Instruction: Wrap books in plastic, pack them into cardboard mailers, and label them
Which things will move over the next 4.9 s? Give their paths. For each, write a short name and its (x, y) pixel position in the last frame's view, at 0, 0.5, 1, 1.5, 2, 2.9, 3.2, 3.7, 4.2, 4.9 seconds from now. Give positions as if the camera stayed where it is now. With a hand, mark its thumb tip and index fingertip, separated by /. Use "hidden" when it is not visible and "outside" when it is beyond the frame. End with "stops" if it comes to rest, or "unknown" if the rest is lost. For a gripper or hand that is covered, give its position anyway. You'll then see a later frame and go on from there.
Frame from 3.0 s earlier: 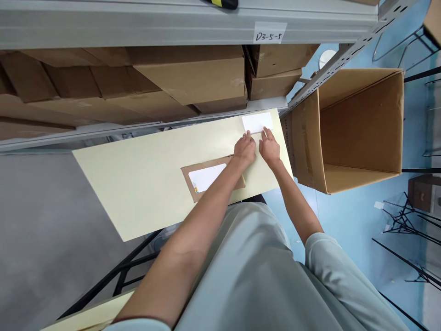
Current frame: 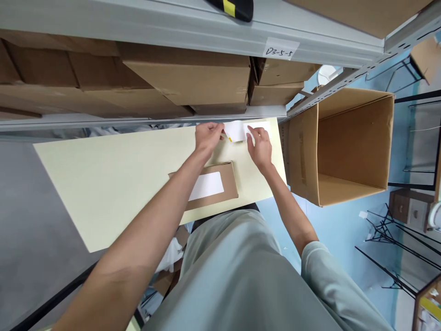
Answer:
white adhesive label: (234, 131) (228, 136) (228, 141) (208, 194) (216, 240) (221, 251) (224, 252) (226, 252) (181, 293) (147, 304)
left hand: (222, 127)/(223, 131) (211, 136)/(213, 138) (210, 141)/(210, 143) (185, 201)/(188, 200) (181, 238)/(178, 231) (167, 322)/(169, 300) (166, 316)/(168, 299) (173, 315)/(171, 305) (185, 300)/(192, 296) (131, 315)/(140, 317)
right hand: (247, 134)/(245, 127) (246, 137)/(242, 125) (248, 138)/(243, 124) (237, 163)/(235, 154) (235, 244)/(263, 232) (246, 249)/(260, 236) (248, 251)/(260, 237) (251, 247)/(260, 235) (188, 329)/(189, 315) (160, 302)/(162, 309)

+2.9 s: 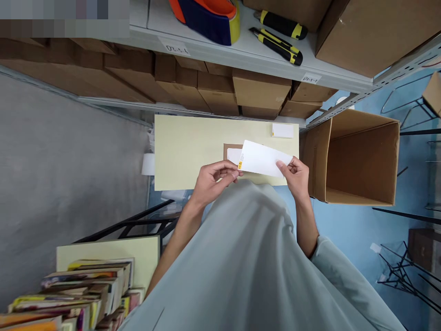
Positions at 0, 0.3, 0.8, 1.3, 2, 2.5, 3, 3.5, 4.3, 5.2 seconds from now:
white adhesive label: (265, 159) (266, 160) (267, 162) (245, 172) (228, 174) (182, 151) (145, 156) (139, 159) (231, 158) (248, 162)
label backing paper: hidden hidden hidden hidden (222, 172) (165, 157) (58, 134) (13, 94) hidden hidden
left hand: (243, 173)/(238, 175) (243, 171)/(238, 175) (244, 175)/(238, 178) (244, 179)/(245, 182) (219, 179)/(223, 182) (141, 167)/(143, 168) (55, 146)/(53, 146) (67, 108)/(54, 102) (223, 171)/(221, 169) (242, 165)/(237, 168)
right hand: (277, 161)/(281, 169) (278, 162)/(282, 169) (279, 163)/(282, 169) (248, 183)/(247, 182) (235, 173)/(235, 178) (199, 154)/(203, 159) (150, 154)/(158, 161) (149, 164)/(158, 172) (239, 163)/(240, 170) (260, 164)/(261, 167)

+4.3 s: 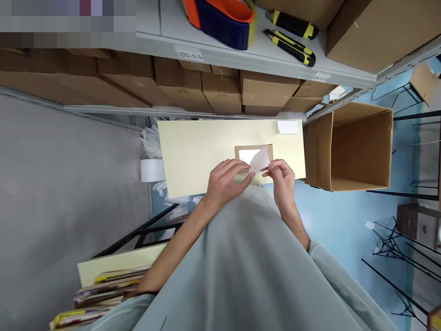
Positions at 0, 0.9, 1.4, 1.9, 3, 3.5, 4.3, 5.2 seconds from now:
white adhesive label: (260, 161) (273, 161) (264, 161) (239, 181) (253, 175) (257, 162) (257, 160) (258, 158)
left hand: (253, 173)/(250, 171) (267, 165)/(261, 168) (250, 169)/(247, 169) (241, 179)/(239, 176) (241, 174)/(240, 176) (247, 157)/(248, 159) (249, 152)/(249, 153) (249, 151)/(250, 150)
right hand: (270, 165)/(270, 170) (281, 163)/(280, 165) (275, 169)/(274, 173) (251, 191)/(249, 194) (255, 181)/(257, 186) (255, 171)/(255, 177) (253, 166)/(254, 171) (253, 165)/(252, 168)

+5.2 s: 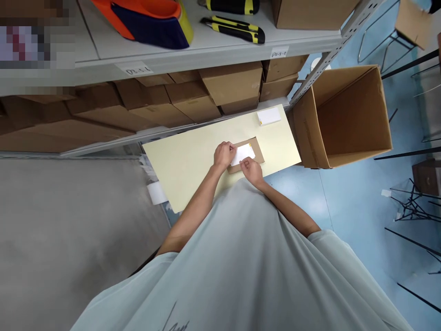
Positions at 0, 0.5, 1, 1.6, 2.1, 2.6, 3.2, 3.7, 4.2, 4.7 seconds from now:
brown cardboard mailer box: (244, 154) (240, 155) (239, 153) (239, 151) (239, 153) (211, 157) (199, 161) stops
white adhesive label: (242, 154) (239, 155) (237, 152) (237, 151) (237, 152) (206, 156) (195, 160) stops
orange and blue tape dispenser: (146, 21) (146, 21) (146, 21) (146, 21) (146, 21) (146, 21) (129, 5) (141, 37) (184, 144) (195, 168)
left hand: (234, 149)/(235, 148) (239, 166)/(236, 153) (239, 161)/(234, 149) (235, 160)/(228, 147) (228, 159)/(215, 150) (201, 161)/(195, 159) (154, 96)/(139, 74) (145, 108)/(133, 87) (169, 183)/(168, 172) (104, 213)/(85, 195)
right hand: (240, 162)/(240, 165) (244, 161)/(243, 150) (241, 156)/(242, 142) (245, 151)/(246, 138) (253, 146)/(257, 136) (229, 157)/(229, 148) (140, 30)/outside (147, 59)/(153, 53) (175, 175)/(182, 164) (170, 211)/(182, 189)

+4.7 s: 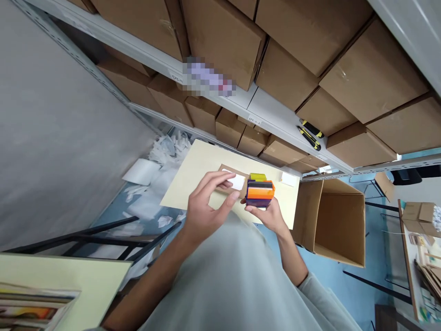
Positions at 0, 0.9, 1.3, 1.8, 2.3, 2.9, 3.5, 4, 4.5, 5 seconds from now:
brown cardboard mailer box: (232, 181) (232, 181) (232, 181) (232, 181) (232, 181) (232, 181) (227, 179) (231, 178) (245, 179) (251, 182)
white adhesive label: (233, 180) (233, 180) (233, 180) (233, 180) (233, 180) (233, 180) (228, 177) (231, 177) (247, 176) (253, 180)
orange and blue tape dispenser: (260, 191) (251, 214) (251, 225) (255, 231) (270, 216) (264, 199) (262, 199) (264, 203) (252, 210) (246, 216)
left hand: (236, 190)/(237, 177) (233, 210)/(236, 212) (241, 217)/(243, 218) (244, 225)/(244, 226) (229, 212)/(229, 212) (229, 195)/(229, 193) (230, 189)/(216, 189) (243, 185)/(227, 184) (256, 178)/(242, 167) (255, 189)/(247, 174)
right hand: (242, 209)/(244, 199) (245, 226)/(245, 218) (246, 238)/(248, 228) (253, 241)/(260, 238) (266, 225)/(274, 222) (258, 208)/(265, 203) (257, 206)/(263, 200) (257, 209)/(264, 205) (247, 215)/(252, 213) (246, 220)/(250, 219)

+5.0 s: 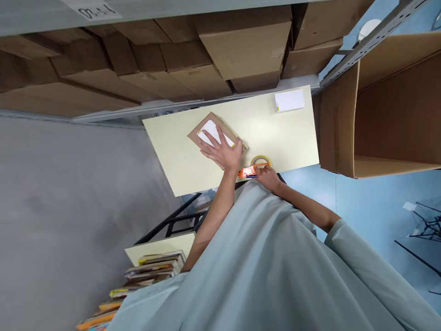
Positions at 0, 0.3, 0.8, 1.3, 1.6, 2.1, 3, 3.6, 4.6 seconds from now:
brown cardboard mailer box: (217, 141) (221, 143) (232, 154) (226, 156) (225, 155) (226, 158) (226, 160) (222, 155) (235, 164)
white adhesive label: (215, 137) (220, 139) (232, 152) (229, 151) (222, 159) (223, 161) (223, 162) (219, 157) (231, 163)
orange and blue tape dispenser: (255, 169) (284, 168) (272, 147) (258, 155) (261, 156) (266, 178) (270, 150) (262, 155) (285, 144)
left hand: (240, 141)/(216, 127) (243, 149)/(225, 130) (244, 170)/(235, 142) (244, 151)/(221, 138) (246, 140)/(223, 125) (247, 151)/(234, 134) (239, 182)/(250, 167) (237, 145)/(211, 137) (246, 177)/(245, 155)
right hand: (253, 177)/(257, 172) (280, 176)/(287, 171) (269, 157)/(272, 146) (254, 163)/(257, 155) (255, 166)/(260, 158) (262, 188)/(266, 177) (269, 159)/(272, 151) (260, 164)/(265, 158) (283, 154)/(288, 145)

